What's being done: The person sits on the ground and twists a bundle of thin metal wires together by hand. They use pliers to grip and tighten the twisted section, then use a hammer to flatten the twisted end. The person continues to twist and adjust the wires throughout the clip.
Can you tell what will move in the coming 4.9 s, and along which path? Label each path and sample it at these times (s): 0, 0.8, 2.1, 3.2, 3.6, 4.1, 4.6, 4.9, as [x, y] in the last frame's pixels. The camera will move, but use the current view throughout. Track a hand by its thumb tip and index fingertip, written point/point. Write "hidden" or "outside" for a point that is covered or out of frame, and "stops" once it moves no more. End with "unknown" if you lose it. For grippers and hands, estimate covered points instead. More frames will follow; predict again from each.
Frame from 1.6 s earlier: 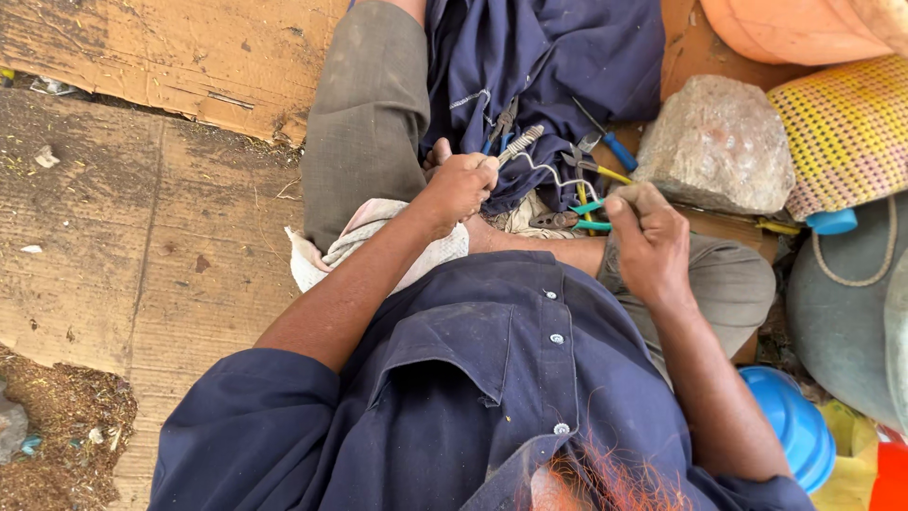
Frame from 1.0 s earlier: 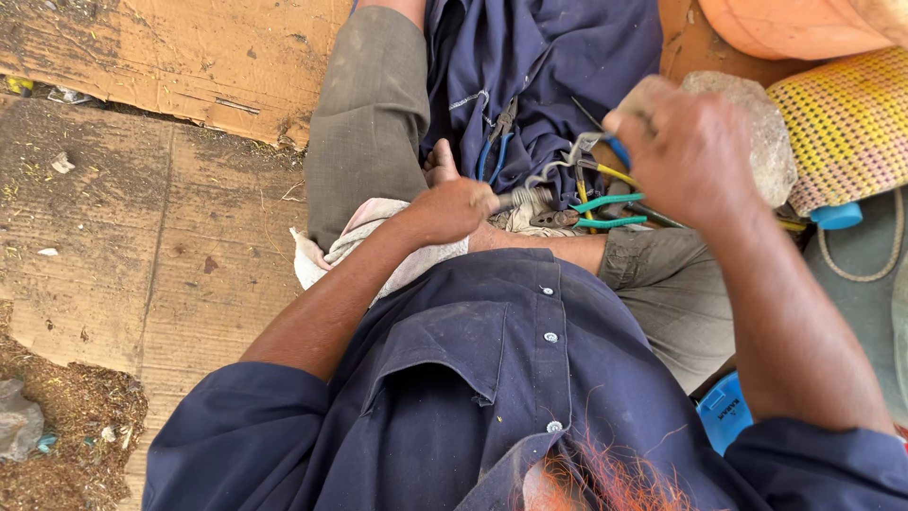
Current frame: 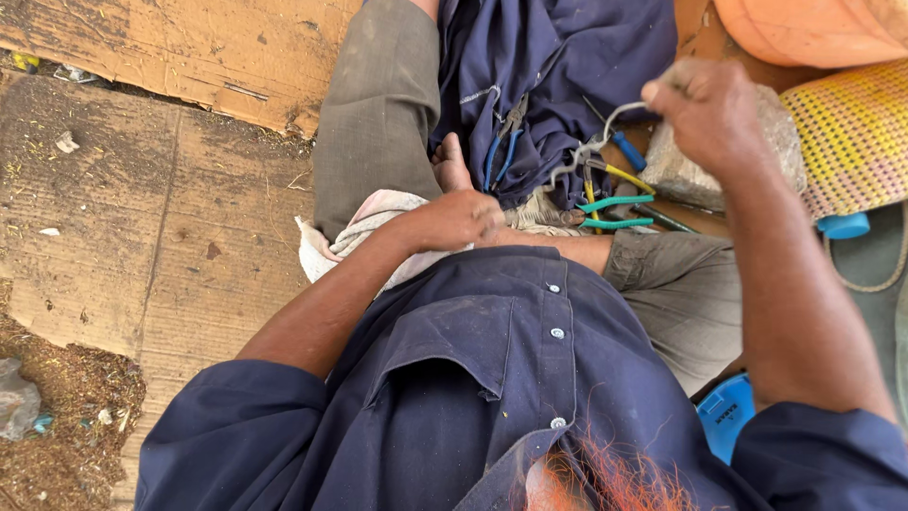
bundle of thin metal wires: [508, 216] [512, 165] [524, 231] [516, 173] [499, 153] [515, 162] [521, 174] [508, 174]
green-handled pliers: [593, 216] [593, 216] [593, 216] [593, 216] [600, 209] [604, 212] [627, 226] [600, 217]
left hand: [494, 217]/[484, 228] [498, 174]/[489, 186] [517, 208]/[497, 237] [514, 187]/[525, 190] [498, 163]/[516, 163] [511, 162]/[525, 178] [521, 188]/[533, 185] [518, 189]/[514, 182]
right hand: [641, 98]/[648, 108] [625, 259]/[631, 261] [653, 182]/[662, 192] [680, 155]/[684, 136] [612, 226]/[615, 195] [616, 233]/[626, 224] [643, 266]/[626, 262] [599, 280]/[593, 267]

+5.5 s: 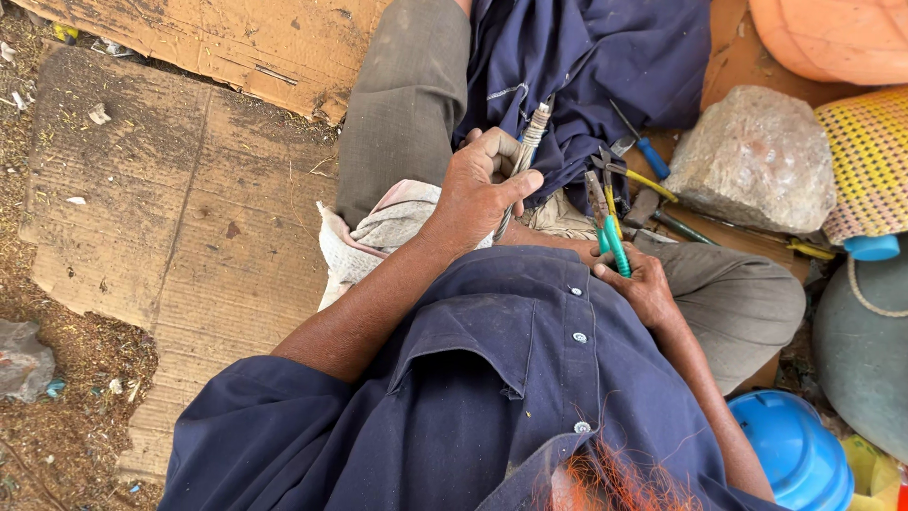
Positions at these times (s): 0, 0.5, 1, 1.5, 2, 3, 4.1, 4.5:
bundle of thin metal wires: [521, 163] [512, 162] [514, 157] [518, 159] [522, 161] [521, 185] [534, 194] [536, 198]
green-handled pliers: [606, 223] [605, 225] [604, 221] [609, 211] [577, 228] [590, 235] [577, 226] [580, 224]
left hand: [538, 177]/[529, 168] [513, 147]/[544, 146] [509, 140]/[534, 145] [515, 139]/[529, 139] [518, 143]/[524, 140] [525, 161]/[530, 172] [544, 207]/[553, 187] [547, 212]/[554, 190]
right hand: [595, 270]/[599, 266] [595, 271]/[599, 269] [594, 267]/[597, 260] [607, 256]/[613, 234] [572, 239]/[574, 229] [556, 255]/[553, 256] [569, 242]/[573, 233] [574, 245]/[575, 235]

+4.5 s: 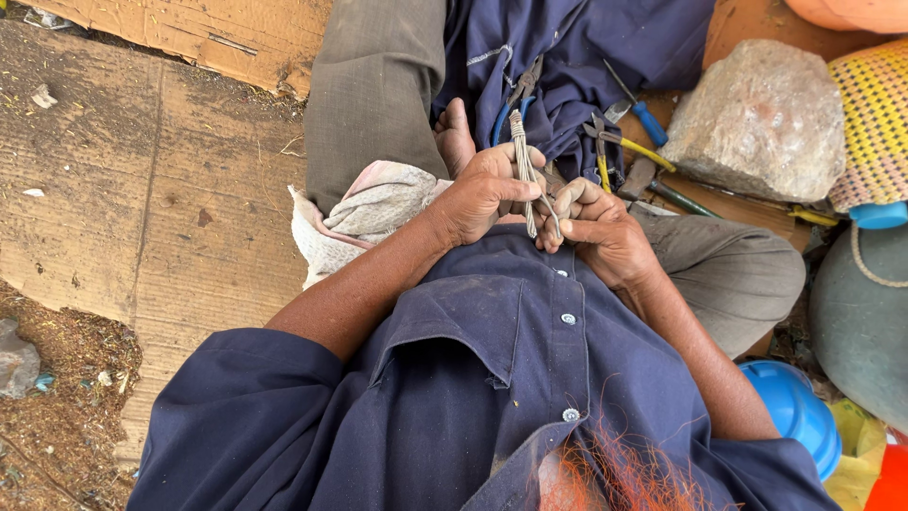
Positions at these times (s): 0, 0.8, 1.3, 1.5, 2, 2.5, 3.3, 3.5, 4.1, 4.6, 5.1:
bundle of thin metal wires: [524, 170] [519, 167] [525, 166] [525, 168] [530, 171] [525, 163] [535, 151] [544, 141] [566, 137] [585, 208] [570, 193]
green-handled pliers: [570, 199] [582, 211] [587, 205] stops
left hand: [535, 185]/[542, 161] [538, 186]/[535, 155] [540, 190]/[538, 160] [540, 192]/[536, 164] [539, 190]/[545, 170] [538, 183]/[542, 166] [540, 184]/[538, 168] [543, 166]/[539, 165] [561, 142]/[543, 167] [578, 218]/[552, 223] [559, 177]/[533, 220]
right hand: [564, 220]/[564, 210] [548, 216]/[551, 211] [548, 219]/[552, 212] [550, 223]/[555, 217] [558, 223]/[558, 223] [558, 216]/[555, 211] [591, 197]/[593, 195] [594, 194]/[598, 191] [579, 173]/[561, 195] [630, 173]/[649, 161] [627, 172]/[637, 175]

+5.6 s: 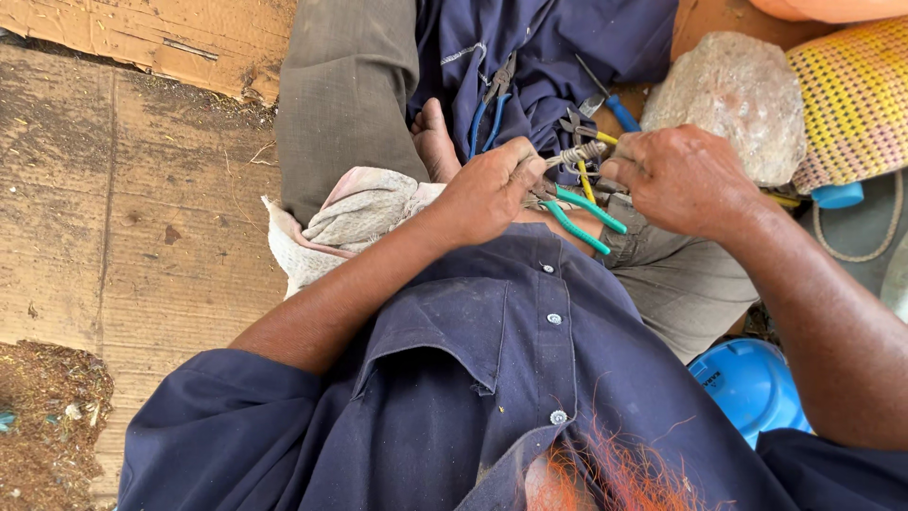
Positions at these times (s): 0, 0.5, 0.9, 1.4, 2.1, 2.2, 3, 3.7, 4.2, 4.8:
bundle of thin metal wires: [550, 162] [544, 146] [532, 140] [543, 139] [560, 166] [565, 188] [557, 156] [545, 169] [558, 199] [527, 141]
left hand: [547, 168]/[532, 182] [532, 152]/[529, 172] [523, 147]/[531, 174] [529, 154]/[517, 162] [556, 168]/[543, 193] [557, 194]/[540, 216] [546, 161]/[543, 190] [537, 170]/[526, 185] [549, 201]/[531, 221] [519, 156]/[509, 180]
right hand: [607, 170]/[625, 167] [597, 169]/[608, 170] [534, 210]/[551, 184] [541, 170]/[540, 180] [576, 189]/[579, 201] [597, 196]/[596, 196] [605, 185]/[604, 194] [606, 192]/[616, 195] [620, 136]/[621, 145] [631, 197]/[630, 206]

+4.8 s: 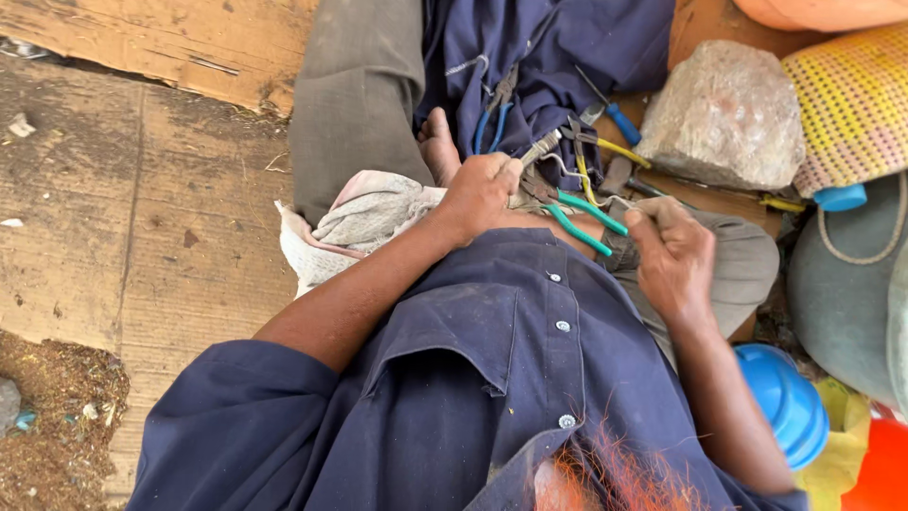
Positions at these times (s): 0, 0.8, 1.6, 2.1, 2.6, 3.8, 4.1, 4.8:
bundle of thin metal wires: [528, 158] [512, 164] [527, 200] [530, 184] [530, 167] [532, 170] [541, 175] [532, 196]
left hand: [520, 172]/[511, 195] [505, 166]/[495, 186] [524, 200]/[512, 213] [519, 193]/[508, 195] [520, 163]/[513, 182] [528, 153]/[547, 180] [535, 156]/[557, 182] [535, 178]/[552, 202]
right hand: [629, 209]/[628, 218] [607, 205]/[616, 213] [614, 69]/[633, 69] [602, 210]/[607, 210] [600, 257]/[609, 254] unknown

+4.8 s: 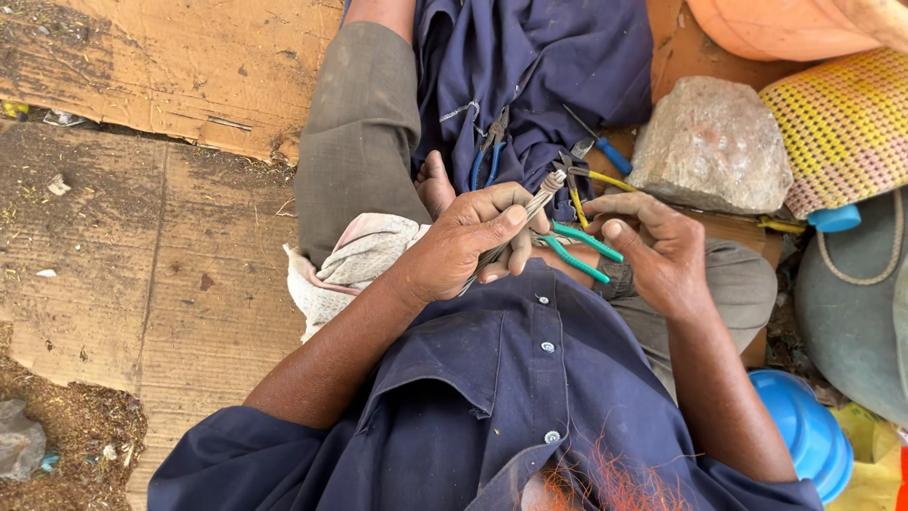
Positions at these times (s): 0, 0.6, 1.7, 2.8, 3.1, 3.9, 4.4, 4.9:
bundle of thin metal wires: [521, 223] [516, 213] [542, 178] [542, 209] [547, 199] [552, 195] [549, 236] [567, 205]
left hand: [521, 206]/[540, 227] [515, 181]/[534, 195] [543, 215]/[527, 221] [546, 240]/[548, 247] [544, 241]/[538, 236] [533, 204]/[534, 244] [534, 245]/[512, 278] [545, 216]/[535, 247]
right hand: [607, 224]/[598, 206] [603, 213]/[584, 214] [541, 242]/[544, 250] [585, 250]/[595, 278] [551, 247]/[544, 258] [576, 228]/[561, 241] [596, 280]/[587, 298] [608, 243]/[593, 259]

